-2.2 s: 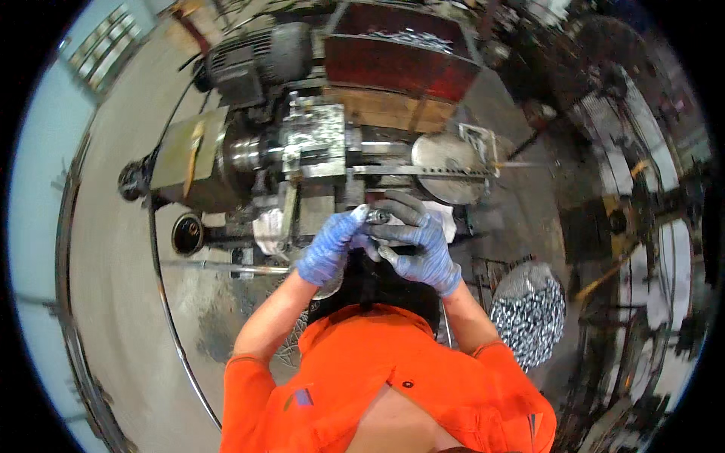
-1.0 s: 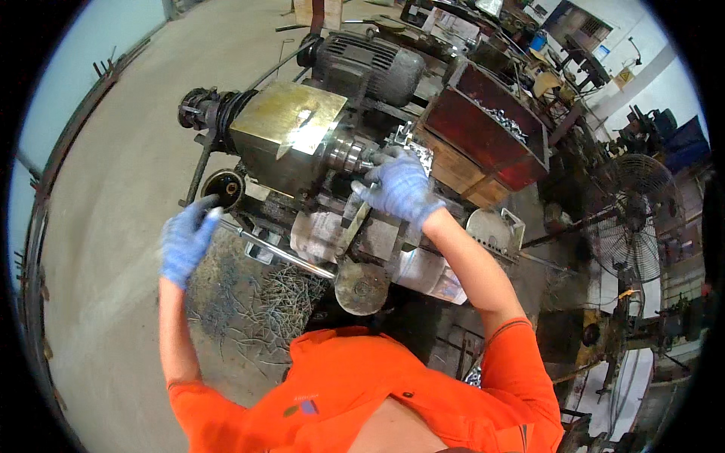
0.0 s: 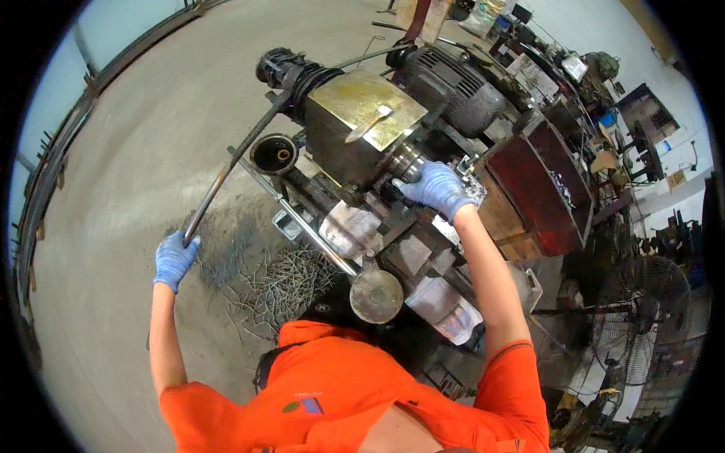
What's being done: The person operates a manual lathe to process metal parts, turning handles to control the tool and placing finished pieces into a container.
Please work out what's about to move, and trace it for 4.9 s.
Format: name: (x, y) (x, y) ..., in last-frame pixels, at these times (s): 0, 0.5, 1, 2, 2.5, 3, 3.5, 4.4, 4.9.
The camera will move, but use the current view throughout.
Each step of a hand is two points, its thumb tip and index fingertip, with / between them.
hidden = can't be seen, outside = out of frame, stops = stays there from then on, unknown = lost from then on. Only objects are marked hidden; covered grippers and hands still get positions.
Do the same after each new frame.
long curved clamping lever: (212, 193) (185, 153) (188, 182) stops
steel feed lever with large disc: (552, 337) (552, 337) (552, 337) (533, 358) (497, 388) (495, 388) (495, 388) (493, 387) (487, 390)
steel tool block carriage: (467, 187) (467, 187) (467, 187) (441, 199) (448, 202) (449, 200) (449, 199) stops
left hand: (195, 238)/(185, 239) (155, 178)/(155, 169) (280, 228)/(275, 224) (247, 159)/(247, 171) (256, 164)/(256, 167) stops
right hand: (399, 185)/(414, 176) (400, 184)/(421, 184) (498, 248)/(504, 250) (523, 355)/(534, 354) (484, 430)/(486, 435) (480, 430)/(485, 437) (481, 431)/(485, 437) (476, 433)/(482, 437) (473, 432)/(480, 438)

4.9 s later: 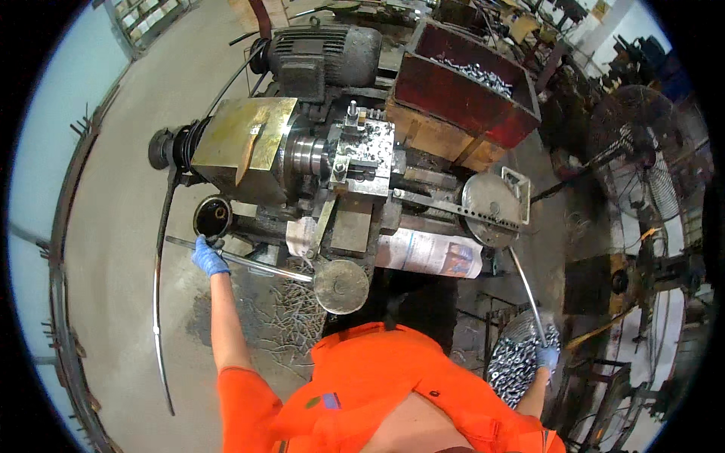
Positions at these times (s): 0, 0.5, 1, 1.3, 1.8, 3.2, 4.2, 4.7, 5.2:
steel feed lever with large disc: (530, 300) (529, 301) (527, 301) (528, 302) (526, 302) (524, 302) (550, 268) (551, 231) (557, 247)
left hand: (201, 233)/(206, 234) (200, 235)/(206, 234) (199, 235)/(206, 235) (200, 234)/(206, 234) (199, 235)/(206, 235) (198, 234)/(203, 233) (198, 239)/(203, 238) (199, 238)/(209, 240) (260, 258)/(257, 262)
right hand: (539, 347)/(548, 348) (539, 349)/(545, 353) (537, 352)/(545, 355) (536, 353)/(542, 356) (534, 355)/(541, 358) (531, 357)/(538, 361) (545, 269)/(551, 269) (535, 237)/(554, 226) (505, 282)/(510, 282)

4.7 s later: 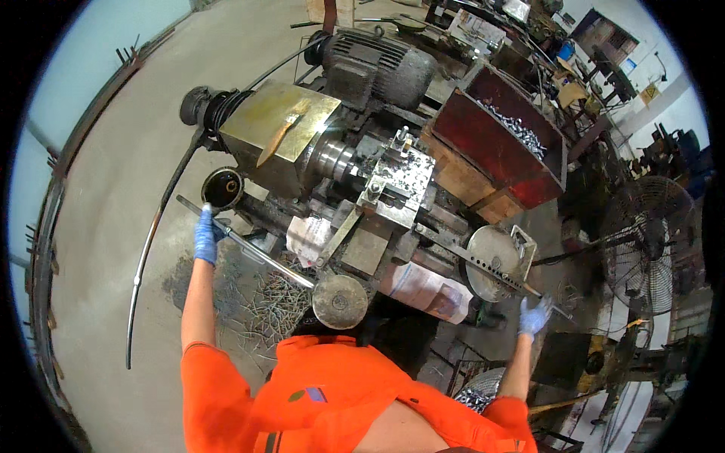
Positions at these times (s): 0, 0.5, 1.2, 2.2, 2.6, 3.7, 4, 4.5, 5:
long curved clamping lever: (148, 240) (148, 240) (148, 240) (157, 238) (179, 241) (206, 222) stops
wooden-handled brush: (280, 135) (280, 135) (280, 135) (280, 135) (280, 135) (279, 139) (320, 164) (335, 195) (282, 119)
left hand: (205, 206)/(214, 211) (258, 244)/(254, 246) (235, 246)/(228, 243) (142, 246)/(144, 264) (172, 263)/(175, 281) (275, 155)/(260, 132) (306, 186)/(305, 169) (328, 205)/(327, 194) (263, 155)/(254, 132)
right hand: (528, 300)/(549, 294) (488, 335)/(492, 336) (446, 225)/(453, 218) (331, 177)/(361, 174) (331, 178)/(354, 174) (489, 181)/(501, 169) (469, 266)/(478, 257) (476, 286)/(483, 281) (504, 326)/(511, 328)

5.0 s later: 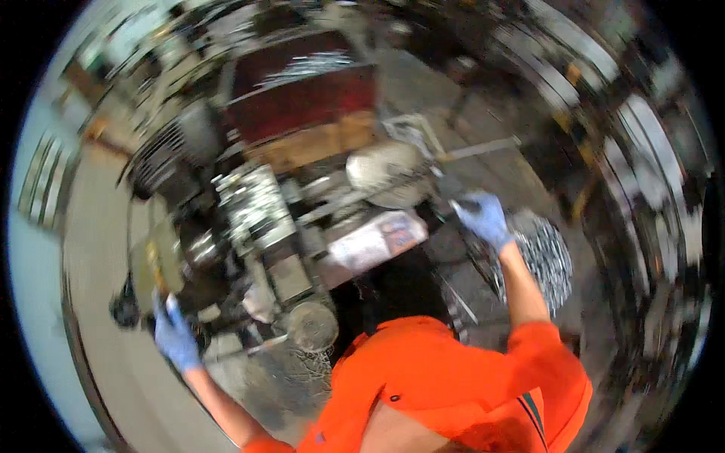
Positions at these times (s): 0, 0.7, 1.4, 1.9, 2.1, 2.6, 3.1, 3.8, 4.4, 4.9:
long curved clamping lever: (175, 379) (175, 379) (175, 379) (175, 379) (175, 379) (175, 379) (175, 379) (195, 404) (184, 417) (170, 420)
small shiny metal fitting: hidden hidden hidden (320, 269) (304, 277) (312, 278) (252, 259) (230, 240) (231, 237) (232, 234)
left hand: (171, 302)/(155, 294) (240, 321)/(240, 323) (240, 325)/(239, 324) (286, 272)/(299, 272) (286, 279)/(302, 272) (303, 287)/(308, 294) (223, 348)/(218, 342) (223, 409)/(215, 413) (213, 438)/(207, 436) (192, 401)/(186, 399)
right hand: (455, 205)/(463, 198) (510, 248)/(522, 250) (506, 234)/(515, 238) (336, 291)/(329, 279) (316, 304)/(307, 293) (314, 319)/(317, 301) (265, 286)/(264, 268) (233, 262)/(245, 242) (224, 261)/(239, 239) (241, 218)/(250, 205)

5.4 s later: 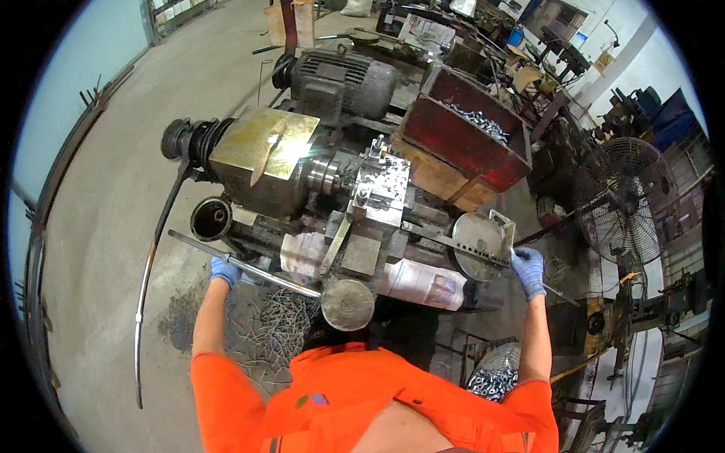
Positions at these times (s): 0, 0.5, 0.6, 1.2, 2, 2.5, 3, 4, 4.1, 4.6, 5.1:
steel feed lever with large disc: (549, 289) (541, 291) (539, 296) (515, 330) (513, 329) (512, 328) (511, 331) (509, 331) (510, 332) (509, 337) (505, 338)
left hand: (240, 265)/(235, 263) (191, 245)/(194, 246) (187, 238)/(193, 243) (200, 235)/(203, 237) stops
right hand: (509, 250)/(513, 252) (532, 293)/(543, 288) (528, 296)/(538, 294) (522, 372)/(529, 375) (520, 376)/(527, 377) (519, 377)/(526, 378) (518, 377)/(526, 380) (515, 378)/(523, 382) (516, 379)/(523, 383) (514, 380)/(517, 385) (511, 385)/(516, 388)

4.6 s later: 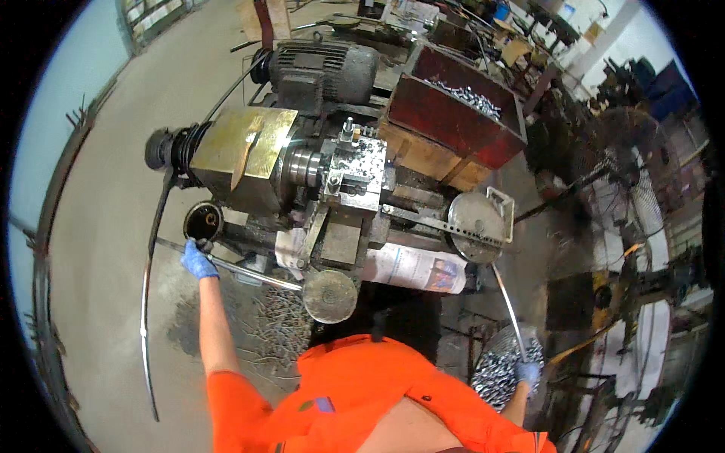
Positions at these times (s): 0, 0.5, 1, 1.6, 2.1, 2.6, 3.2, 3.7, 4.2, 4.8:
steel feed lever with large disc: (513, 317) (510, 317) (509, 319) (508, 321) (507, 320) (518, 302) (535, 241) (523, 245) stops
left hand: (189, 237)/(194, 238) (190, 237)/(195, 238) (189, 237)/(196, 238) (188, 237)/(195, 238) (188, 237)/(195, 238) (186, 241)/(193, 239) (188, 247)/(199, 248) (245, 271)/(241, 270) (254, 275)/(246, 275) (249, 280)/(243, 278)
right hand: (521, 361)/(525, 366) (518, 366)/(523, 370) (517, 365)/(522, 372) (516, 367)/(521, 373) (513, 367)/(518, 372) (514, 309)/(523, 303) (515, 250)/(533, 241) (477, 253)/(480, 249) (365, 230)/(366, 227) (341, 217)/(344, 214)

